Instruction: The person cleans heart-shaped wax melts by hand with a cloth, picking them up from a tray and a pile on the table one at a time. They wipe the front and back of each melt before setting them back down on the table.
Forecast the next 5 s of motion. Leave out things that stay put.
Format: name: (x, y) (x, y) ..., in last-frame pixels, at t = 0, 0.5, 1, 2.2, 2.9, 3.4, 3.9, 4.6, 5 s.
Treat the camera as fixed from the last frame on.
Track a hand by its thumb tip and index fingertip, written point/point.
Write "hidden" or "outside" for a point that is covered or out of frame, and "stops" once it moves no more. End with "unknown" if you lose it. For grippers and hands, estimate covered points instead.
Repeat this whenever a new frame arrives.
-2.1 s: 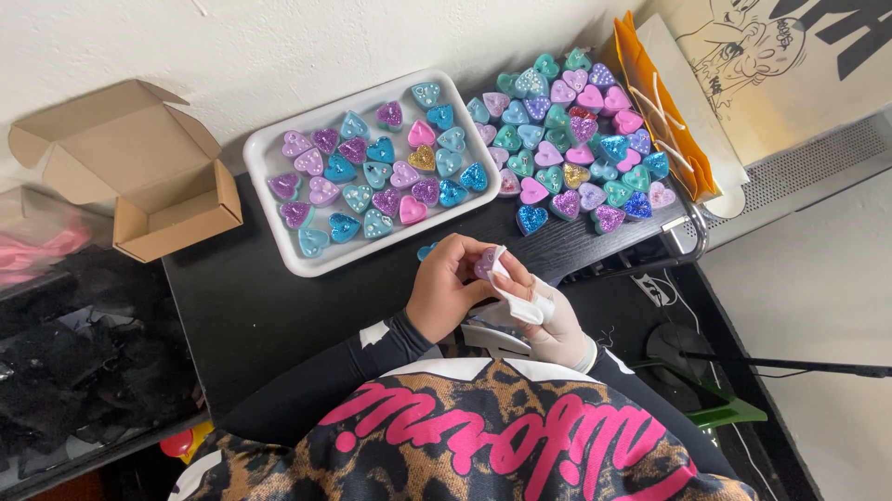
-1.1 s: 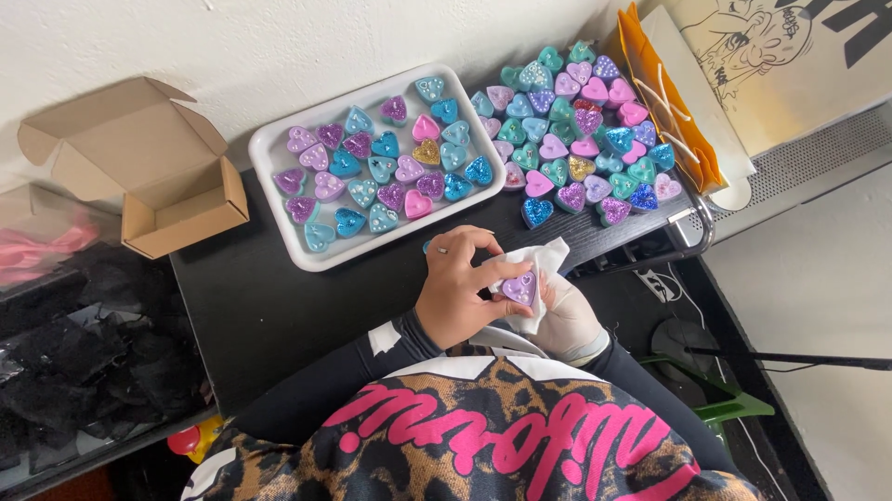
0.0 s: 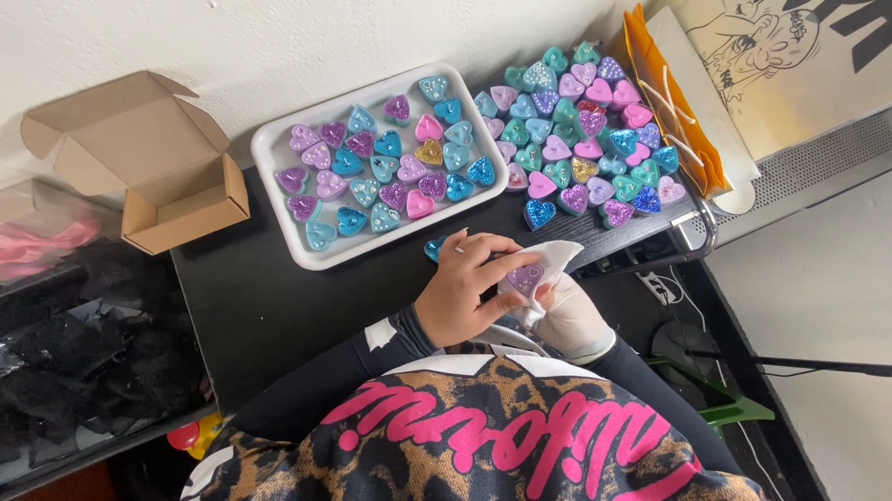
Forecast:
white cloth: (549, 267) (532, 285) (553, 275) (534, 271) (528, 276) (525, 275) (526, 275) (529, 274) (510, 253)
lilac heart wax melt: (525, 277) (509, 274) (516, 285) (404, 261) (341, 253) (333, 229) (336, 230) (358, 231) (358, 231)
teal-blue heart wax melt: (435, 249) (435, 249) (435, 249) (435, 249) (435, 249) (435, 249) (435, 249) (438, 257) (478, 283)
left hand: (526, 304)/(535, 259) (508, 287)/(514, 251) (498, 291)/(501, 251) (419, 288)/(412, 242) (368, 266)/(337, 237) (355, 243)/(328, 213) (352, 245)/(335, 217) (447, 276)/(441, 231) (476, 307)/(476, 239)
right hand: (546, 291)/(512, 260) (535, 292)/(521, 277) (538, 290)/(514, 263) (546, 264)/(522, 248) (536, 271)/(516, 253) (530, 274)/(511, 259) (531, 274)/(512, 257) (537, 273)/(516, 254) (513, 250)/(508, 242)

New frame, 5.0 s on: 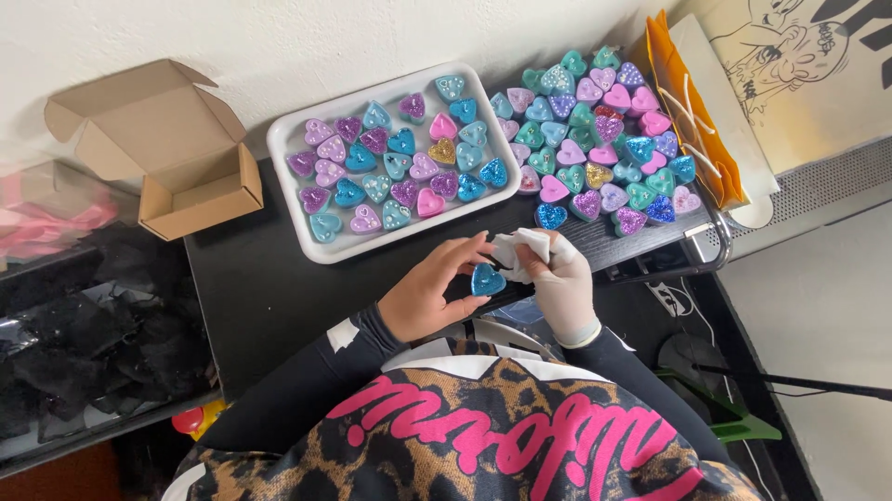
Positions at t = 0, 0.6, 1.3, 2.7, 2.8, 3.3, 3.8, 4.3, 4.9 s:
white cloth: (520, 252) (517, 266) (510, 262) (509, 247) (502, 260) (505, 268) (508, 264) (506, 277) (507, 274)
teal-blue heart wax melt: (486, 280) (482, 273) (478, 256) (476, 271) (468, 265) (482, 261) (478, 262) (465, 258) (359, 258)
left hand: (483, 304)/(487, 235) (488, 304)/(468, 221) (478, 278)/(453, 208) (481, 292)/(481, 244) (480, 289)/(476, 238) (480, 292)/(480, 237) (485, 291)/(476, 244) (479, 288)/(463, 245) (377, 272)/(346, 243)
right hand: (523, 250)/(519, 241) (500, 273)/(499, 253) (489, 272)/(481, 240) (492, 247)/(479, 246) (488, 255)/(480, 243) (511, 280)/(474, 258) (502, 270)/(481, 250) (499, 287)/(489, 279) (508, 266)/(500, 264)

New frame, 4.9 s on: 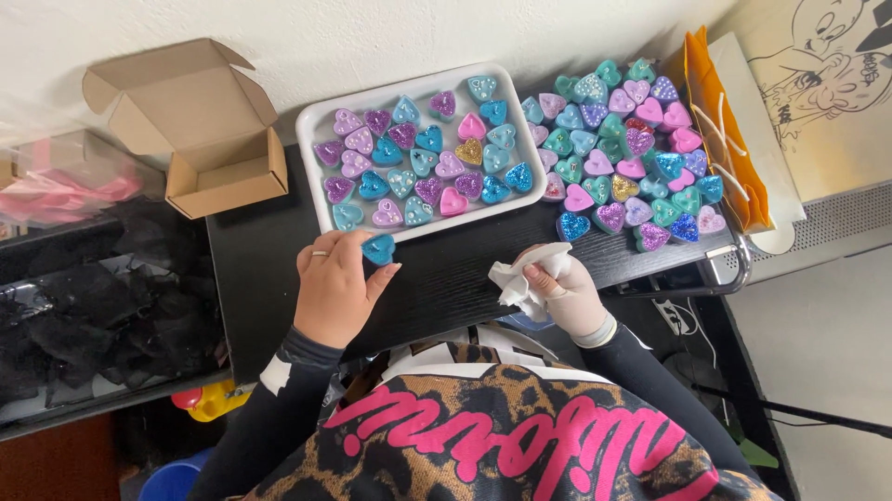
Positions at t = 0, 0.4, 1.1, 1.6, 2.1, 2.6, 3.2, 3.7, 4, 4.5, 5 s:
white cloth: (525, 277) (518, 281) (515, 281) (518, 282) (544, 289) (597, 275) (668, 289) (658, 273) (650, 284) (642, 274) (566, 292)
lilac heart wax melt: (386, 213) (383, 194) (389, 183) stops
teal-blue heart wax melt: (378, 249) (406, 235) (373, 217) (395, 209) stops
purple glitter heart wax melt with mint base: (652, 237) (652, 237) (652, 237) (652, 237) (652, 237) (652, 237) (652, 237) (652, 237) (641, 245) (633, 248) (554, 272)
left hand: (398, 265)/(370, 234) (422, 249)/(396, 218) (381, 236)/(366, 210) (403, 227)/(372, 204) (432, 250)/(417, 249) (460, 286)/(448, 289) (467, 289)/(455, 290) stops
right hand: (528, 269)/(519, 267) (517, 275)/(507, 275) (514, 275)/(505, 274) (520, 277)/(510, 277) (527, 286)/(533, 292) (584, 279)/(593, 275) (646, 275)/(656, 281) (642, 262)/(659, 273) (633, 269)/(649, 273) (616, 270)/(635, 264) (535, 292)/(573, 292)

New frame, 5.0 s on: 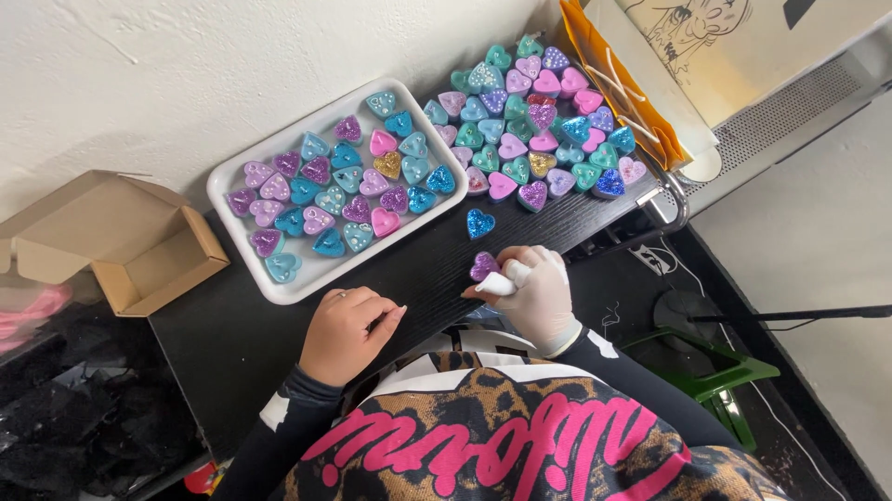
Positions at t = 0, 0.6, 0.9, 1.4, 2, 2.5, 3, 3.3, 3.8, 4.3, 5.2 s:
white cloth: (500, 281) (666, 225) (643, 215) (654, 221) (608, 182) (597, 181) (544, 244) (484, 281) (504, 250) (446, 289) (442, 262)
purple glitter heart wax melt with mint base: (484, 266) (432, 282) (436, 285) (439, 289) (438, 290) (434, 291) (424, 286) (409, 280) (415, 283) (412, 288) (407, 287)
green heart wax melt: (585, 175) (585, 175) (585, 175) (585, 175) (585, 175) (582, 185) (516, 240) (461, 282) (440, 267) stops
left hand: (401, 311)/(391, 313) (439, 314)/(410, 251) (447, 299)/(437, 260) (448, 303)/(443, 266) (447, 308)/(441, 269) (444, 308)/(437, 269) (435, 303)/(422, 256) (423, 293)/(397, 248) (425, 296)/(402, 253) (417, 309)/(399, 256) (418, 307)/(397, 253)
right hand: (471, 290)/(506, 279) (651, 212)/(657, 220) (629, 208)/(661, 172) (631, 218)/(651, 182) (584, 178)/(594, 180) (587, 200)/(596, 183) (538, 238)/(532, 229) (467, 291)/(478, 281) (482, 253)/(496, 235) (431, 289)/(441, 269) (419, 265)/(430, 248)

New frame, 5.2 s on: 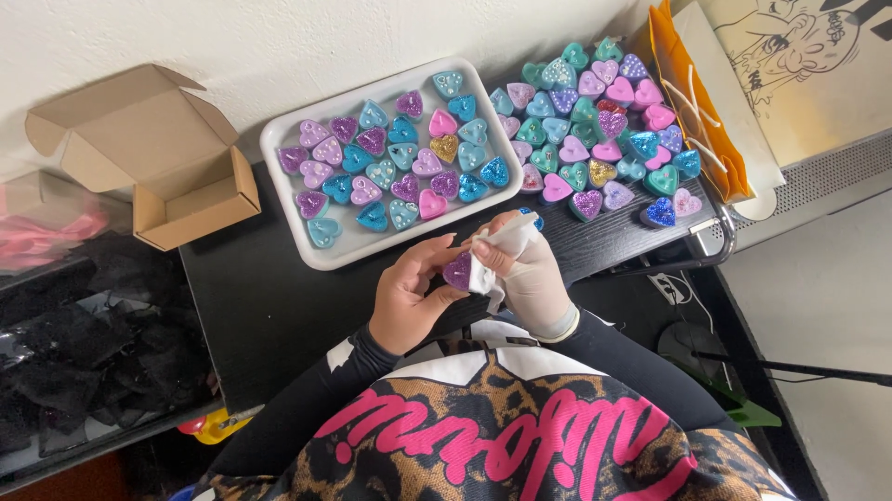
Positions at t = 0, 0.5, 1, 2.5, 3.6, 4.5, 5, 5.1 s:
white cloth: (499, 253) (502, 244) (488, 281) (515, 266) (490, 275) (486, 303) (478, 288) (477, 289)
purple glitter heart wax melt with mint base: (459, 273) (462, 280) (460, 286) (454, 286) (445, 275) (437, 276) stops
left hand: (465, 294)/(452, 237) (474, 297)/(450, 247) (479, 306)/(450, 269) (467, 324)/(455, 269) (471, 307)/(447, 260) (462, 310)/(444, 259) stops
right hand: (476, 253)/(488, 237) (489, 235)/(492, 226) (491, 277)/(461, 288) (501, 268)/(493, 271) (465, 285)/(483, 261) (456, 307)/(455, 287) (449, 313)/(477, 311) (448, 309)/(476, 304)

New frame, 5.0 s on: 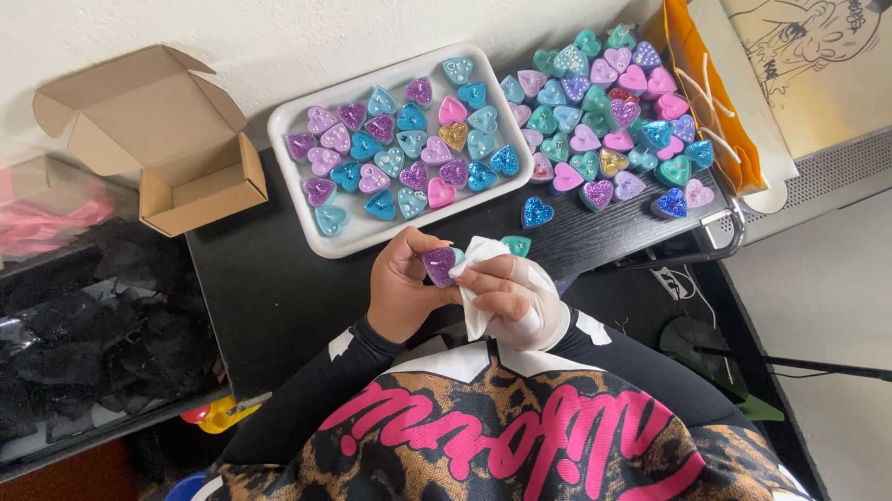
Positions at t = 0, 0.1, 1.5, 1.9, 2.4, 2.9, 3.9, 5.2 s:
white cloth: (482, 278) (481, 279) (499, 263) (500, 268) (485, 279) (542, 283) (586, 270) (540, 276)
purple glitter heart wax melt with mint base: (440, 264) (439, 265) (439, 261) (448, 251) (448, 256) (428, 244) (350, 222) (360, 225)
green heart wax melt: (516, 246) (516, 246) (516, 246) (516, 246) (516, 246) (516, 246) (516, 246) (519, 276)
left hand: (465, 297)/(444, 251) (465, 296)/(442, 249) (438, 294)/(449, 239) (437, 266)/(456, 224) (449, 273)/(458, 228) (443, 265)/(425, 216) (358, 241)/(325, 187) (520, 305)/(513, 267)
right hand: (452, 304)/(482, 301) (451, 300)/(480, 294) (504, 259)/(520, 249) (500, 258)/(515, 248) (476, 271)/(474, 249) (552, 253)/(550, 221) (606, 245)/(605, 227) (559, 255)/(555, 237)

